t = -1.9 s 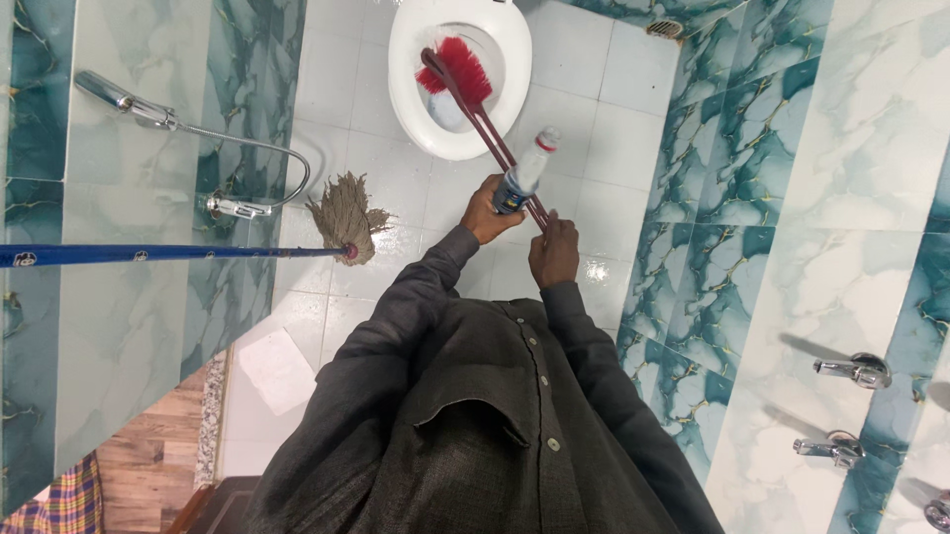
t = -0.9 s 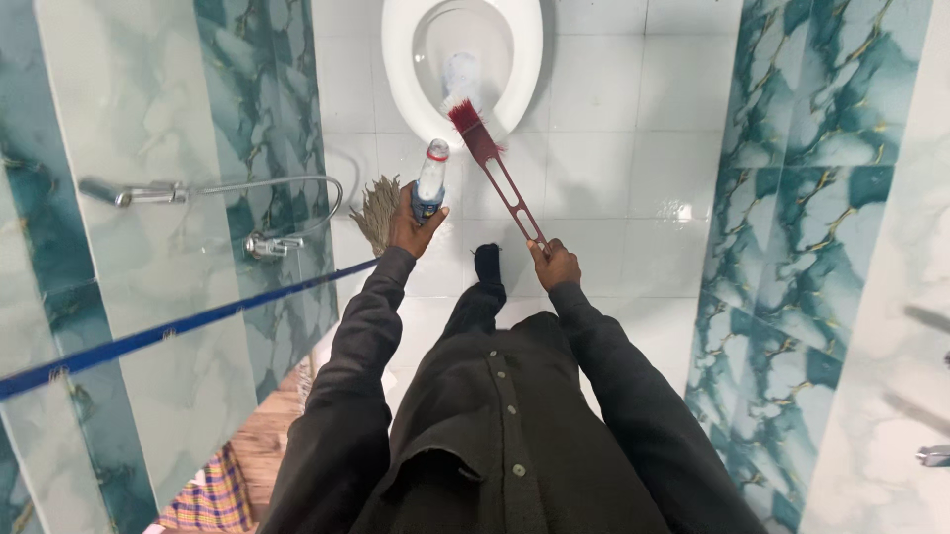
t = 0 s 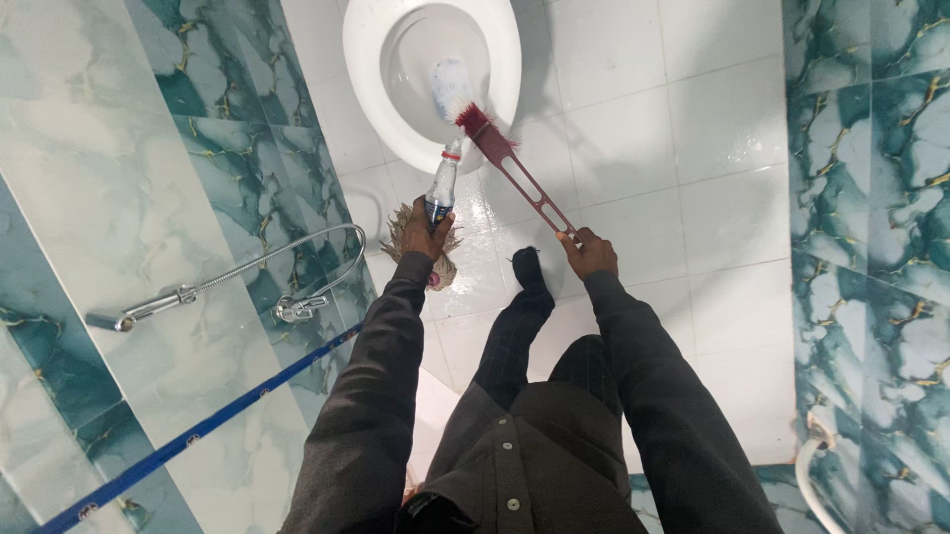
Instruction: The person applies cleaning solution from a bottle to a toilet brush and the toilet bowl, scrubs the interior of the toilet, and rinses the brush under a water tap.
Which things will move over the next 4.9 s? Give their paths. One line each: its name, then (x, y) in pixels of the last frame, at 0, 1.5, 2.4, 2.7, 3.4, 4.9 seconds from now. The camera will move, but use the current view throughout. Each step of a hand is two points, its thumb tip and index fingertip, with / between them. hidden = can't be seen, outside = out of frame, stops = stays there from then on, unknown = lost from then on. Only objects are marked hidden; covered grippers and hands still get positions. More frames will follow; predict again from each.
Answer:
red toilet brush: (515, 171) (463, 193) (426, 163) (426, 161) (415, 139) (472, 50)
clear plastic bottle: (442, 188) (413, 204) (389, 189) (376, 168) (355, 136) (404, 24)
left hand: (453, 215)/(428, 196) (429, 225)/(403, 213) (408, 207)/(383, 203) (395, 188)/(371, 184) (374, 154)/(350, 152) (420, 50)/(399, 48)
right hand: (557, 237)/(576, 243) (513, 249)/(529, 255) (474, 216)/(489, 222) (470, 215)/(487, 224) (458, 194)/(477, 208) (493, 111)/(509, 134)

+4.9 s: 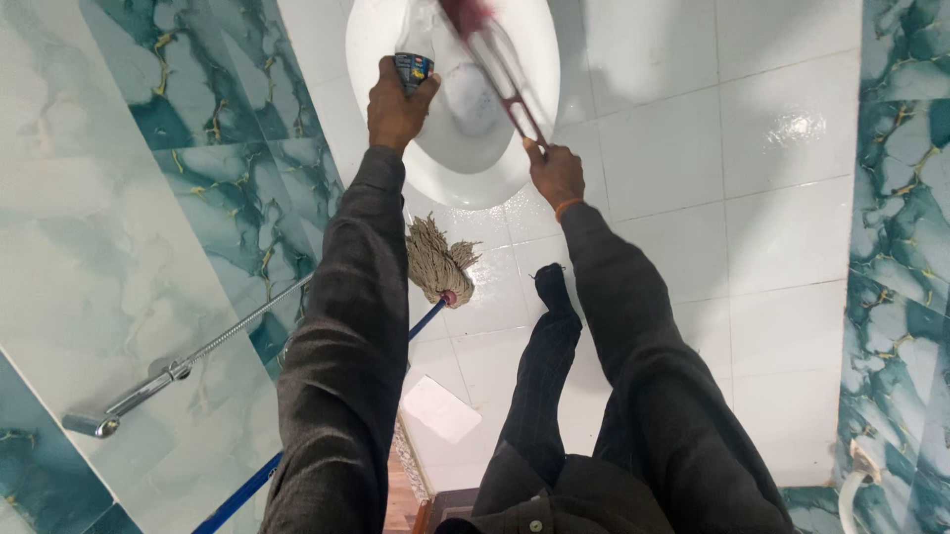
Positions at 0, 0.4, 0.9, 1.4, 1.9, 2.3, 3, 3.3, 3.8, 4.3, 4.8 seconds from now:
red toilet brush: (497, 67) (520, 84) (532, 94) (538, 125) (570, 125) (584, 144) (585, 188) (562, 218) (588, 196) (585, 188) (534, 257)
clear plastic bottle: (416, 44) (459, 42) (466, 50) (486, 61) (510, 84) (523, 94) (512, 168) (505, 184) (493, 236) (498, 251) (470, 267)
left hand: (436, 77)/(409, 72) (475, 78)/(440, 58) (478, 77)/(448, 75) (495, 90)/(466, 90) (518, 115)/(486, 109) (534, 116)/(501, 109) (515, 200)/(486, 175) (507, 214)/(478, 188) (501, 265)/(473, 246) (516, 289)/(482, 268) (494, 297)/(455, 271)
right hand: (523, 140)/(540, 163) (550, 169)/(562, 194) (554, 184)/(565, 212) (567, 219)/(577, 239) (582, 212)/(578, 247) (594, 228)/(579, 263) (583, 272)/(555, 306) (552, 299)/(534, 336) (576, 277)/(558, 309) (570, 266)/(555, 308) (517, 302)/(483, 334)

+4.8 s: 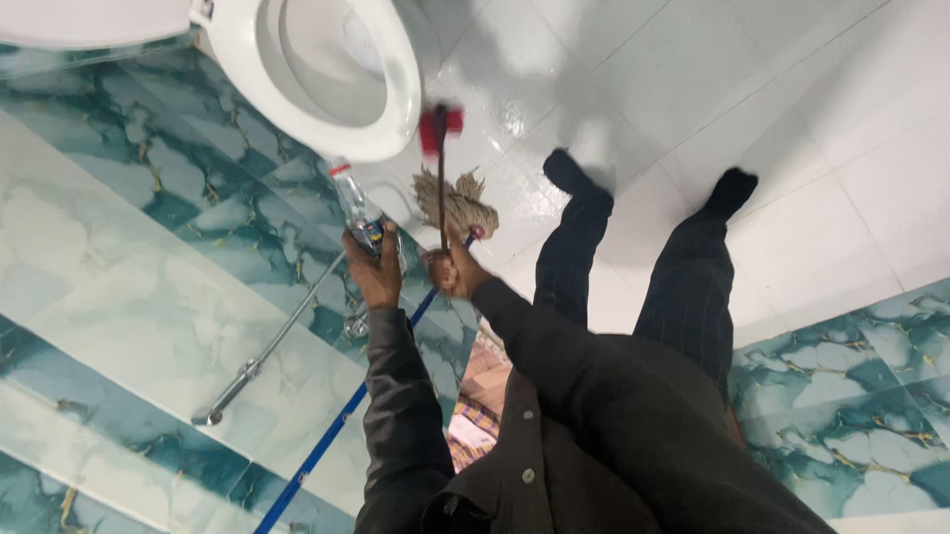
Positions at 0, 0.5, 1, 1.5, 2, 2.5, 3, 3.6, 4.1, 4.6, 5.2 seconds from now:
red toilet brush: (441, 172) (414, 230) (451, 183) (451, 166) (410, 148) (281, 93) (258, 86) (225, 86) (237, 90) (239, 81) (357, 148)
clear plastic bottle: (361, 214) (336, 244) (355, 303) (365, 316) (378, 321) stops
white toilet seat: (318, 56) (318, 56) (318, 56) (318, 56) (291, 81) (231, 7) outside outside outside outside (203, 131)
left hand: (391, 228)/(357, 222) (368, 255)/(336, 253) (380, 308)/(365, 308) (386, 321)/(374, 319) (395, 329)/(381, 327) (404, 329)/(393, 322) stops
right hand: (448, 220)/(427, 261) (445, 272)/(437, 312) (515, 195)/(545, 192) (517, 153)/(553, 136) (505, 141)/(552, 114) (402, 100)/(454, 78) (383, 95)/(436, 73) (347, 89)/(402, 63) (365, 98)/(415, 76) (368, 89)/(416, 69) (456, 159)/(505, 146)

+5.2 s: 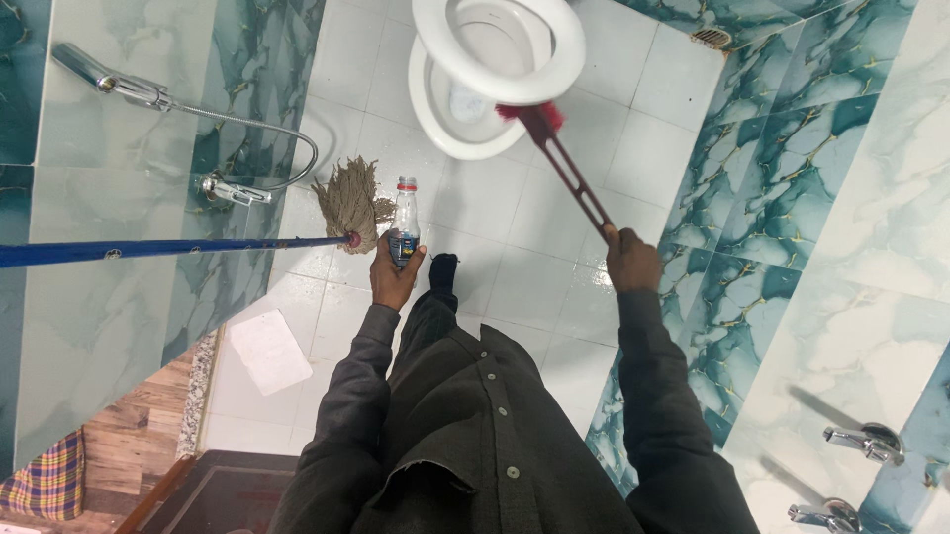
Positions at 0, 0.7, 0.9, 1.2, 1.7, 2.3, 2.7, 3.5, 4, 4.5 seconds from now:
red toilet brush: (560, 160) (615, 46) (620, 12) (599, 33) outside outside outside (540, 166) (560, 174) (597, 256)
clear plastic bottle: (404, 224) (403, 219) (396, 223) (387, 225) (395, 217) (395, 209) (393, 207) (402, 215) (428, 209) (474, 218)
white toilet seat: (497, 30) outside outside outside outside stops
left hand: (424, 248)/(398, 232) (422, 246)/(399, 232) (418, 249)/(393, 234) (409, 249)/(385, 234) (416, 240)/(391, 226) (415, 232)/(390, 216) (413, 230)/(386, 214) (421, 238)/(395, 221) (447, 235)/(418, 212) (488, 246)/(466, 216)
right hand: (610, 226)/(618, 243) (657, 124)/(662, 152) (654, 87)/(659, 114) (637, 103)/(640, 130) (657, 50)/(656, 46) (657, 23)/(658, 11) (659, 5)/(649, 8) (555, 219)/(558, 229) (555, 254)/(554, 268) (577, 328)/(572, 338)

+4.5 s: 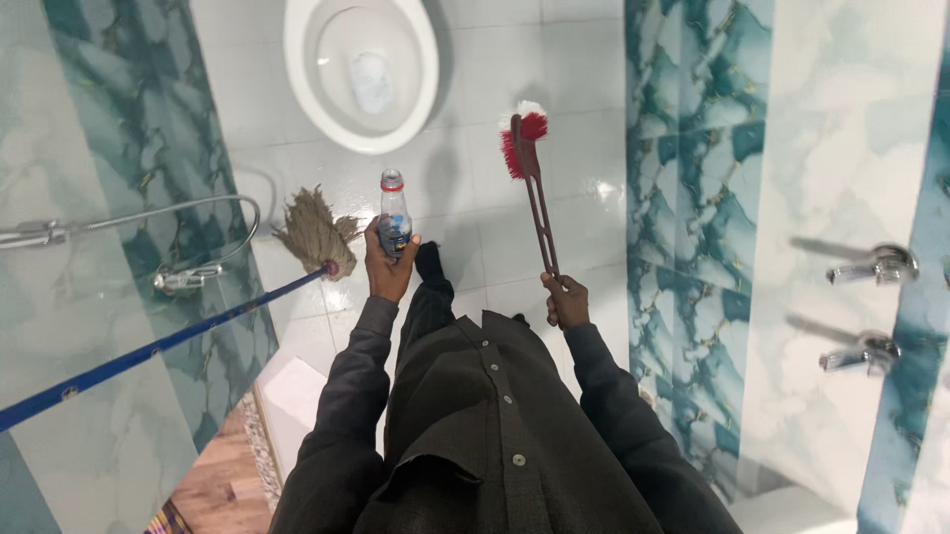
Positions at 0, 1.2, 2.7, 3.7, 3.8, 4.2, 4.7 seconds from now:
red toilet brush: (536, 199) (646, 333) (557, 190) outside outside outside outside
clear plastic bottle: (393, 217) (539, 309) (407, 290) outside outside outside outside
left hand: (418, 238)/(386, 218) (557, 338)/(533, 307) (436, 305)/(405, 291) outside outside outside outside
right hand: (544, 277)/(545, 287) (643, 386)/(632, 373) (592, 279)/(587, 263) outside outside outside outside

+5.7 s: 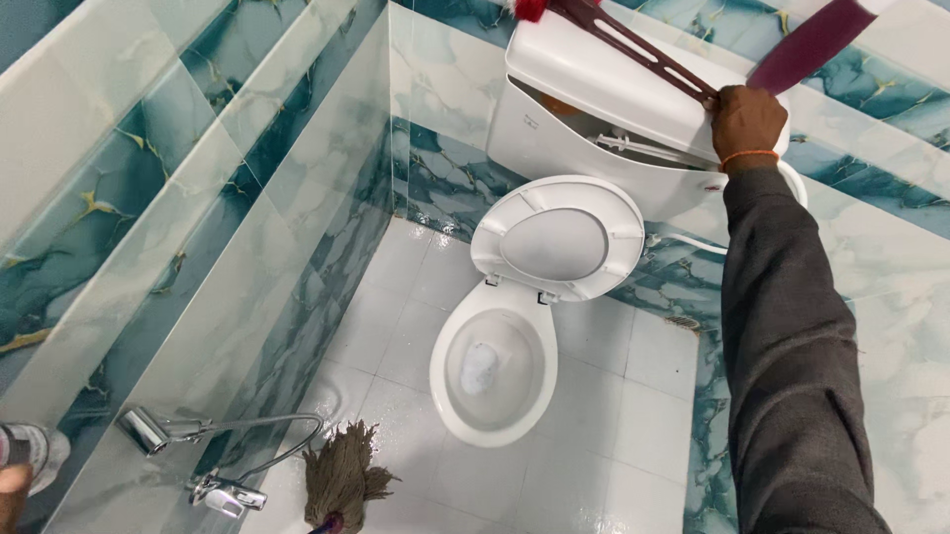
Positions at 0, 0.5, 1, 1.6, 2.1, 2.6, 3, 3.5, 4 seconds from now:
red toilet brush: (620, 40) (621, 36) (672, 56) hidden hidden hidden hidden hidden hidden
clear plastic bottle: (27, 452) (31, 462) outside outside outside outside outside outside outside
left hand: (72, 427)/(36, 419) (77, 429)/(47, 426) (51, 430)/(19, 428) outside outside outside outside outside outside
right hand: (706, 101)/(720, 109) (706, 95)/(728, 92) (557, 380)/(570, 350) outside outside outside outside outside outside

